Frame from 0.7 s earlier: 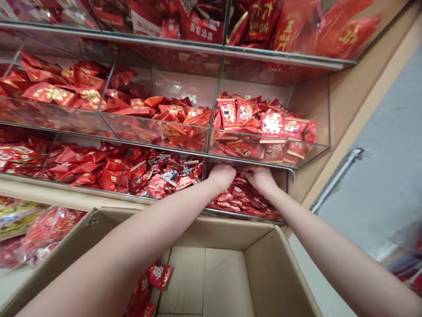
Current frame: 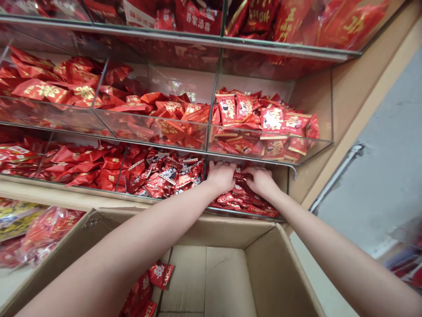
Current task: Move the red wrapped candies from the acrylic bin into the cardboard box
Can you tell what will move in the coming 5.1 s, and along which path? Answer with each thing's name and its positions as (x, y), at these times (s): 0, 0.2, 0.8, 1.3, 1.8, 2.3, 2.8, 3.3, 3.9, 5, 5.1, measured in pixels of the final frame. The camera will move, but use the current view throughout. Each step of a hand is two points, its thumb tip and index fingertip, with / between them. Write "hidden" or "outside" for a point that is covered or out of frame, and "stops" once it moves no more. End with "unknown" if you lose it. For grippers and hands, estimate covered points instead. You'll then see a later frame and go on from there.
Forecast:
bunch of small red wrapped candies: (241, 188) (245, 189) (245, 189) (239, 186) (232, 191) (232, 191) (239, 192) (239, 191) (250, 193) stops
left hand: (236, 179)/(233, 171) (242, 180)/(238, 172) (236, 175)/(237, 170) (224, 162)/(230, 158) (218, 173)/(228, 176) (180, 230)/(196, 236) (184, 233)/(198, 239) (192, 230)/(202, 235) (242, 192)/(241, 189) (247, 198)/(248, 190) (247, 197)/(247, 191)
right hand: (250, 177)/(243, 173) (255, 172)/(250, 166) (252, 174)/(242, 167) (251, 172)/(241, 167) (228, 174)/(227, 172) (227, 174)/(226, 172) (260, 193)/(255, 190) (255, 193)/(252, 193) (260, 191)/(256, 193) (255, 202)/(251, 188) (253, 202)/(251, 191)

